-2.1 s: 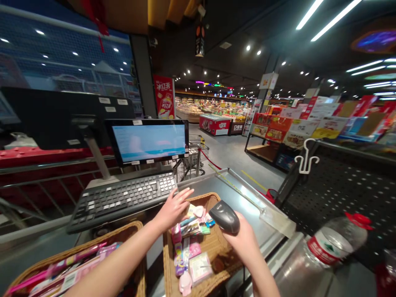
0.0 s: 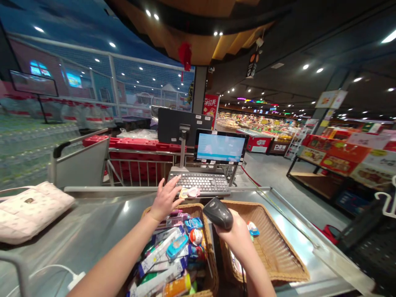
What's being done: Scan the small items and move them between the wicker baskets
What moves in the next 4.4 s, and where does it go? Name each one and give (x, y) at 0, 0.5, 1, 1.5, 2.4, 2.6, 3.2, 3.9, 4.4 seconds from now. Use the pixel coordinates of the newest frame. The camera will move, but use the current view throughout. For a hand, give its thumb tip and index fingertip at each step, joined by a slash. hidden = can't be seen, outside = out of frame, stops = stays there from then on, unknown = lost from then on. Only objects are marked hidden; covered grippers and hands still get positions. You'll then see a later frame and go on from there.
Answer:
black handheld barcode scanner: (218, 214) (219, 220) (244, 223) (295, 227) (302, 222) (306, 224) (303, 220) (301, 219) (305, 220)
flat pale pink wrapped candy: (191, 192) (187, 214) (191, 213) (194, 213) stops
white, blue and red egg-shaped candy: (252, 229) (252, 229) (252, 229) (252, 229) (254, 229) (254, 229) (255, 240) (260, 251) (258, 244)
left hand: (183, 197)/(183, 190) (181, 217)/(180, 214) (200, 209)/(199, 199) (241, 221)/(241, 212) (257, 229)/(262, 226) (256, 232)/(258, 226) (257, 248)/(259, 230) (265, 259)/(267, 241) (262, 243)/(260, 228)
right hand: (221, 224)/(216, 214) (222, 232)/(218, 226) (247, 234)/(243, 226) (293, 234)/(291, 227) (303, 228)/(299, 219) (306, 229)/(302, 220) (303, 227)/(298, 217) (301, 224)/(296, 215) (305, 226)/(299, 217)

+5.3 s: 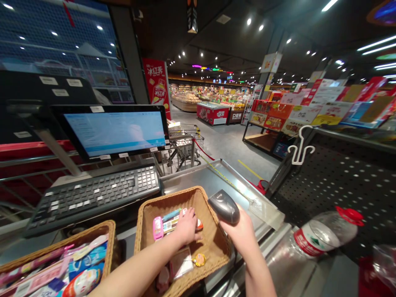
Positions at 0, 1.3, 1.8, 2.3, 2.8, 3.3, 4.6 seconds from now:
white, blue and red egg-shaped candy: (198, 224) (184, 231) (189, 234) (203, 245) (204, 246) (207, 247) (196, 222)
left hand: (201, 240)/(197, 219) (186, 237)/(184, 223) (187, 242)/(188, 228) (204, 257)/(201, 243) (199, 256)/(200, 245) (211, 259)/(206, 242) (193, 234)/(194, 224)

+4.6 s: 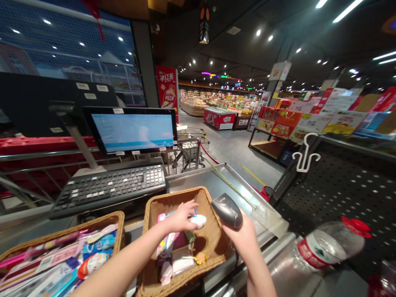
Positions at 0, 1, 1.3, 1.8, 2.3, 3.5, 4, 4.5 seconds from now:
black handheld barcode scanner: (228, 212) (117, 236) (66, 263) (46, 293) (64, 290) (190, 239) (221, 228) (223, 221)
white, blue and red egg-shaped candy: (198, 220) (102, 205) (72, 214) (66, 227) (75, 248) (107, 244) stops
orange lollipop: (200, 258) (200, 258) (200, 258) (200, 258) (200, 258) (200, 258) (200, 258) (199, 246)
left hand: (195, 231)/(196, 222) (69, 224)/(80, 214) (16, 241)/(42, 228) (4, 260)/(26, 247) (22, 281)/(41, 266) (135, 272)/(146, 255) unknown
right hand: (224, 220)/(223, 209) (120, 250)/(109, 230) (72, 282)/(52, 263) outside/(31, 293) outside/(57, 285) (187, 256)/(187, 232) (219, 241)/(218, 220) (220, 231)/(220, 214)

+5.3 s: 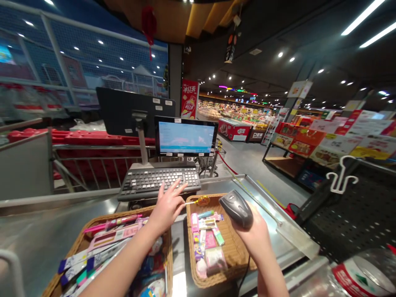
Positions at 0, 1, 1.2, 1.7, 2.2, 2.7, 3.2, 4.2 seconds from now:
black handheld barcode scanner: (236, 209) (174, 225) (170, 228) (166, 232) (164, 233) (167, 233) (178, 231) (268, 219)
orange lollipop: (203, 200) (156, 198) (152, 198) (151, 199) (150, 202) (151, 214) (156, 228) (156, 228)
left hand: (183, 203)/(183, 208) (119, 212)/(121, 218) (112, 214)/(115, 219) (105, 218)/(109, 223) (103, 220)/(106, 226) (113, 228)/(113, 234) (126, 239)/(127, 242) (218, 219)/(220, 217)
right hand: (234, 217)/(234, 204) (179, 237)/(172, 220) (175, 242)/(166, 223) (170, 246)/(161, 228) (168, 248)/(159, 228) (171, 248)/(164, 230) (183, 246)/(177, 228) (267, 227)/(265, 215)

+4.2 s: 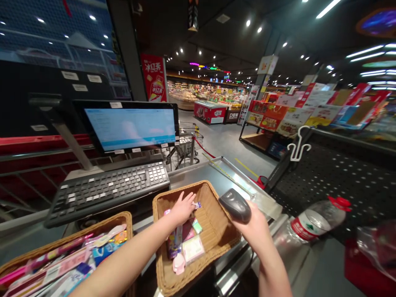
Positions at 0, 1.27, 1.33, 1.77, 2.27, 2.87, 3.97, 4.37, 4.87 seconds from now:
black handheld barcode scanner: (235, 205) (233, 201) (230, 201) (198, 202) (157, 225) (81, 269) (87, 273) (116, 256) (184, 226)
long flat white and yellow packet: hidden (183, 209) (182, 205) (155, 190) (103, 207) (75, 222) (80, 243) (96, 258) (93, 260)
left hand: (191, 212)/(194, 209) (176, 199)/(176, 204) (173, 197)/(172, 202) (124, 195)/(128, 202) (30, 231)/(48, 235) outside outside/(13, 280) (38, 285)/outside (109, 247)/(114, 236)
right hand: (233, 215)/(232, 202) (232, 210)/(229, 198) (230, 210)/(228, 197) (198, 212)/(195, 195) unknown

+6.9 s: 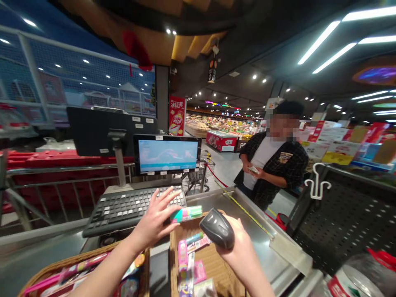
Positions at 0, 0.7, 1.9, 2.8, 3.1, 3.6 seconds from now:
black handheld barcode scanner: (217, 229) (145, 254) outside (144, 275) (205, 246) (254, 221)
green and pink candy pack: (187, 214) (137, 213) (76, 247) outside outside hidden
left hand: (175, 220)/(180, 210) (106, 234)/(113, 216) outside/(20, 266) outside outside/(111, 278) (190, 245)/(191, 240)
right hand: (222, 242)/(214, 221) (149, 276)/(142, 250) outside (138, 296)/(145, 268) (199, 265)/(203, 243) (254, 233)/(253, 216)

